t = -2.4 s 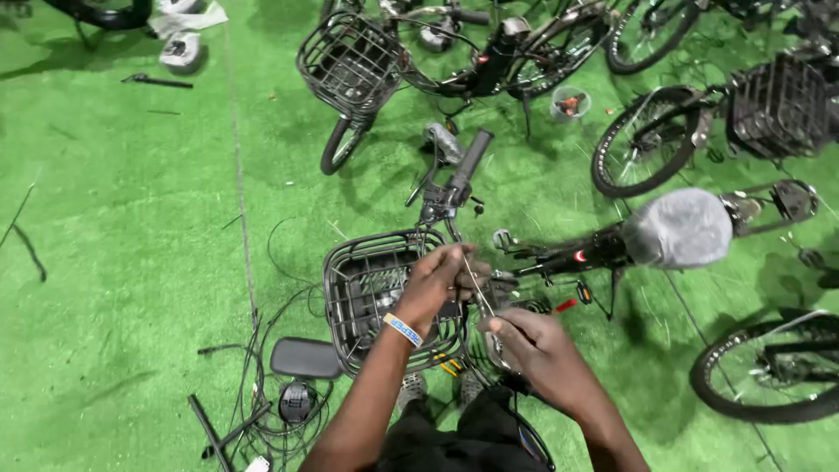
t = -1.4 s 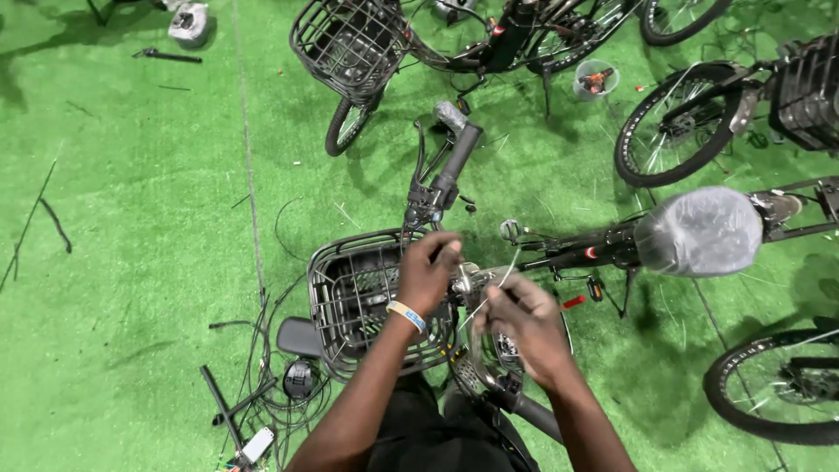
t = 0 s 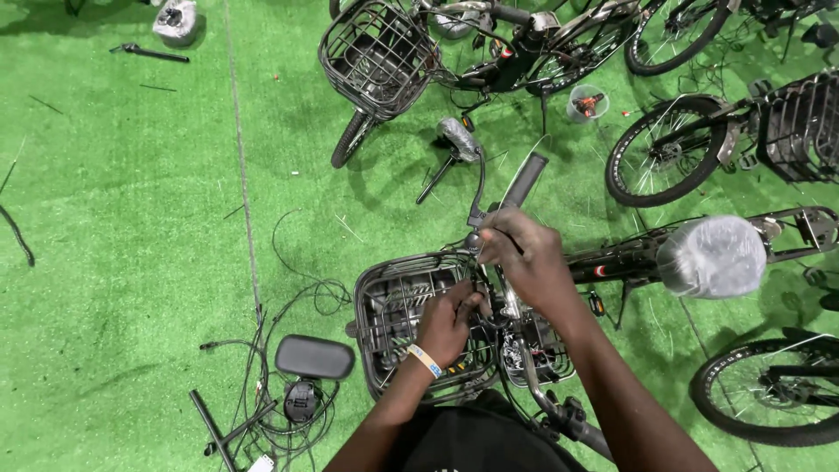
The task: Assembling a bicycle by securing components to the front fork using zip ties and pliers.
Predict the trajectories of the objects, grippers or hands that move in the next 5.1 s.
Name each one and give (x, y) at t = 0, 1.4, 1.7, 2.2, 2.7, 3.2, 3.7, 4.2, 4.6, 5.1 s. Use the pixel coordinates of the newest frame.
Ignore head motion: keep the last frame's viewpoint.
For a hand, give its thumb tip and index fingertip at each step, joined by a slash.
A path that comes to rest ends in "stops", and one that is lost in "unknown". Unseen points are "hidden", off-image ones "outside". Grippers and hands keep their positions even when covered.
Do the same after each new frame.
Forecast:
thin silver brake wire: (481, 256) (504, 213) (483, 221) (521, 224) (498, 206) (490, 200) (493, 261) (503, 216) (496, 169) (550, 183)
black brake cable housing: (473, 295) (488, 302) (488, 305) (487, 293) (488, 288) (482, 286) (485, 288) (491, 297) (488, 289) (489, 287)
left hand: (478, 296)/(486, 306) (482, 307)/(494, 292) (483, 301)/(497, 285) (479, 294)/(490, 277) (475, 290)/(490, 271) (479, 286)/(487, 261) (477, 292)/(490, 273) (487, 307)/(495, 284) (486, 298)/(491, 276) (478, 290)/(491, 271)
right hand: (486, 230)/(481, 226) (499, 234)/(494, 230) (486, 247)/(485, 238) (527, 211)/(515, 218) (491, 229)/(491, 233) (487, 255)/(480, 262) (492, 239)/(502, 225) (505, 244)/(496, 223) (498, 236)/(501, 233) (537, 199)/(528, 202)

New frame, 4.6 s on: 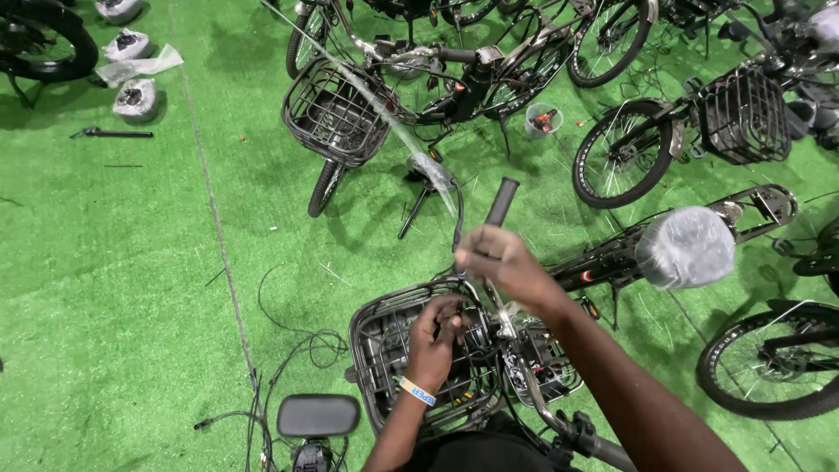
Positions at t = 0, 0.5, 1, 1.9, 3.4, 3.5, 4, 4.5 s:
thin silver brake wire: (446, 199) (497, 203) (485, 211) (475, 232) (454, 286) (450, 289) (449, 290) (448, 274)
black brake cable housing: (464, 312) (465, 309) (469, 311) (469, 313) (445, 294) (447, 301) (451, 307) (443, 283)
left hand: (463, 321)/(464, 299) (455, 314)/(463, 294) (460, 314)/(468, 294) (459, 317)/(465, 301) (439, 300)/(439, 294) (445, 296)/(442, 289) (445, 294)/(444, 285) (425, 249)/(424, 246)
right hand: (459, 260)/(461, 256) (488, 220)/(482, 224) (486, 233)/(482, 228) (465, 287)/(466, 279) (468, 291)/(468, 293) (460, 292)/(457, 300) (457, 292)/(459, 312) (467, 318)/(464, 316)

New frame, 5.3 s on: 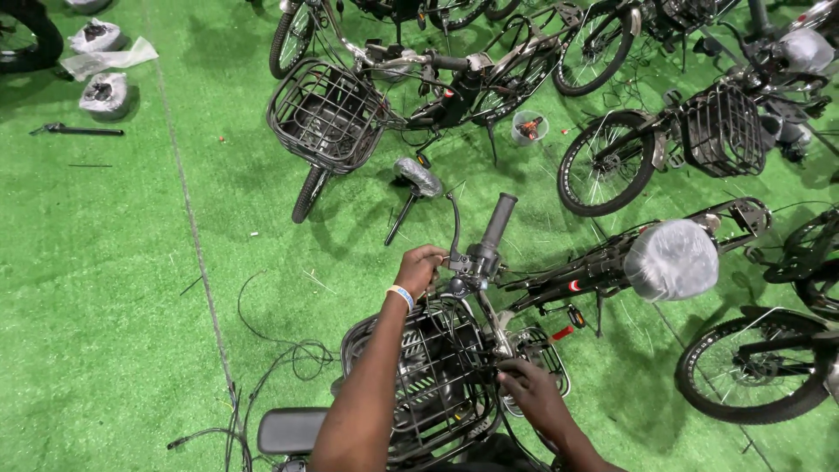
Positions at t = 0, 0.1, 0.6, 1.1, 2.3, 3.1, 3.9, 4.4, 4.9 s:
black brake cable housing: (433, 279) (431, 281) (420, 282) (426, 294) (437, 287) (433, 285) (433, 295) (433, 290) (435, 311)
left hand: (439, 259)/(448, 255) (436, 259)/(445, 256) (422, 239)/(438, 241) (431, 253)/(438, 244) (444, 262)/(449, 262) (435, 276)/(440, 269) (443, 293)/(441, 276) (443, 282)/(436, 272) (448, 302)/(441, 290)
right hand: (501, 380)/(495, 369) (502, 381)/(496, 369) (501, 382)/(495, 367) (506, 382)/(501, 367) (505, 327)/(502, 316) (468, 247)/(450, 237) (469, 252)/(454, 240) (468, 249)/(454, 239) (472, 244)/(456, 236)

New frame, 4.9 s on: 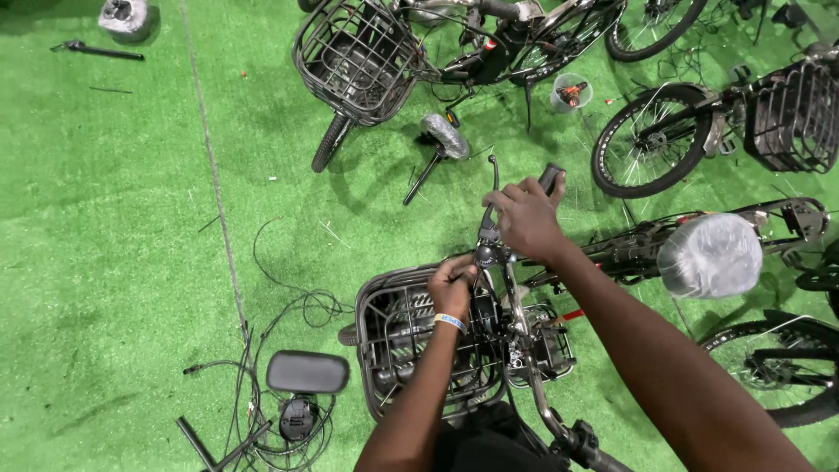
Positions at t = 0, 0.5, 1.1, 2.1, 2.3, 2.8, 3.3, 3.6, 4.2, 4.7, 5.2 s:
thin silver brake wire: hidden hidden hidden hidden hidden (410, 331) (421, 345) (428, 357) (427, 341) stops
black brake cable housing: (461, 275) (471, 282) (481, 294) (451, 316) (451, 316) (425, 322) (409, 326) (414, 335) (418, 336) (416, 340) (420, 344)
left hand: (473, 269)/(468, 256) (472, 295)/(469, 287) (465, 290)/(464, 286) (472, 406)/(462, 405) (458, 393)/(448, 387) (431, 358)/(418, 353) (403, 338)/(401, 333) (410, 338)/(405, 331) (410, 344)/(408, 341) (412, 344)/(411, 342) (417, 348)/(416, 346)
right hand: (508, 211)/(492, 202) (502, 200)/(510, 169) (533, 326)/(534, 301) (495, 344)/(491, 325) (485, 332)/(480, 320) (421, 327)/(414, 324) (419, 353)/(411, 342) (423, 356)/(416, 348) (441, 344)/(441, 343) stops

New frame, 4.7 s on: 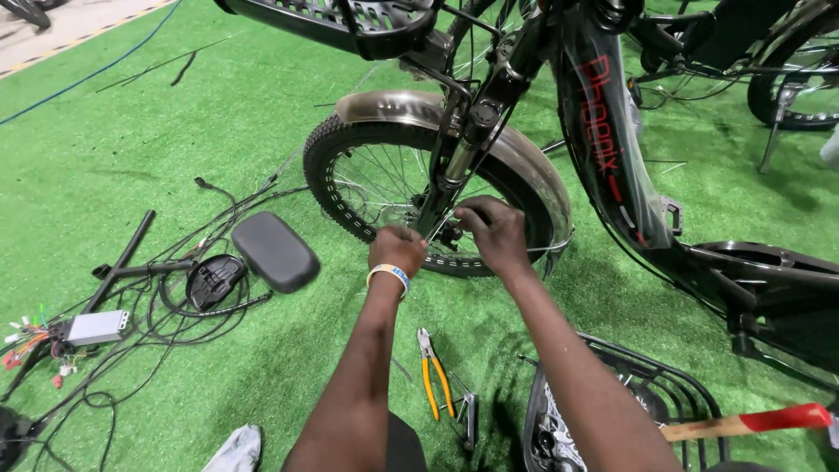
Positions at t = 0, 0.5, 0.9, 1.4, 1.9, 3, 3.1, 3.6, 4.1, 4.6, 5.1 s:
thin silver brake wire: (439, 227) (440, 227) (444, 226) (448, 223) (444, 258) hidden hidden hidden hidden hidden (469, 255)
black brake cable housing: (429, 210) (430, 210) (432, 209) (430, 211) (433, 211) (454, 189) (459, 185) (460, 191) (466, 188) stops
left hand: (423, 244)/(423, 246) (425, 244)/(426, 245) (427, 246)/(425, 247) (422, 249)/(427, 247) (423, 251)/(430, 246) (436, 246)/(428, 230) (436, 249)/(433, 228) (451, 250)/(440, 223) (447, 237)/(448, 240) (440, 241)/(442, 238) (452, 233)/(448, 229)
right hand: (456, 209)/(456, 211) (459, 208)/(459, 209) (462, 204)/(462, 205) (453, 228)/(453, 223) (467, 266)/(465, 256) (477, 278)/(481, 274) (471, 235)/(470, 234) (466, 167)/(468, 171) (488, 154)/(489, 153) (471, 159)/(474, 165) (460, 252)/(463, 243)

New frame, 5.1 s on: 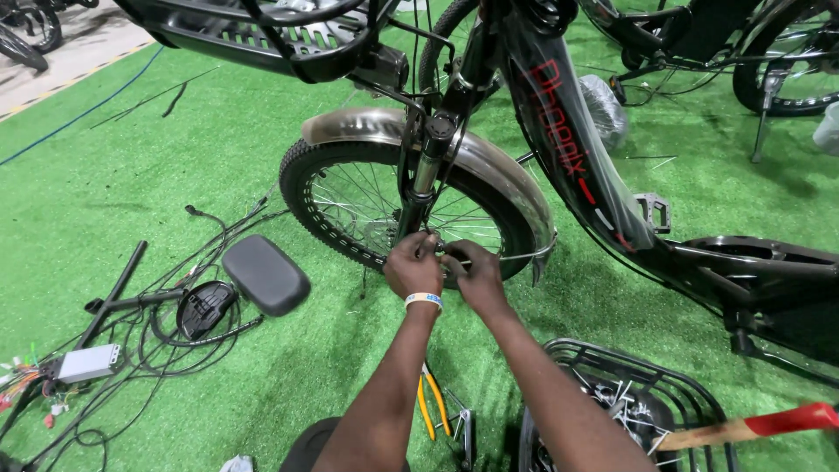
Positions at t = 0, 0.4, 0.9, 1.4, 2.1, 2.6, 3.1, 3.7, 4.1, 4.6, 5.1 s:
left hand: (433, 240)/(429, 236) (432, 235)/(431, 234) (435, 237)/(436, 237) (430, 234)/(425, 231) (434, 239)/(425, 238) (428, 243)/(426, 240) (427, 249)/(429, 240) (427, 246)/(427, 232) (418, 262)/(413, 263) (416, 260)/(418, 263) (414, 252)/(402, 257)
right hand: (443, 258)/(445, 249) (435, 262)/(438, 255) (437, 258)/(439, 247) (448, 261)/(447, 255) (444, 262)/(448, 254) (434, 160)/(443, 157) (441, 199)/(443, 201) (435, 291)/(437, 289) (473, 279)/(468, 276) (467, 248)/(462, 241) (448, 250)/(448, 249)

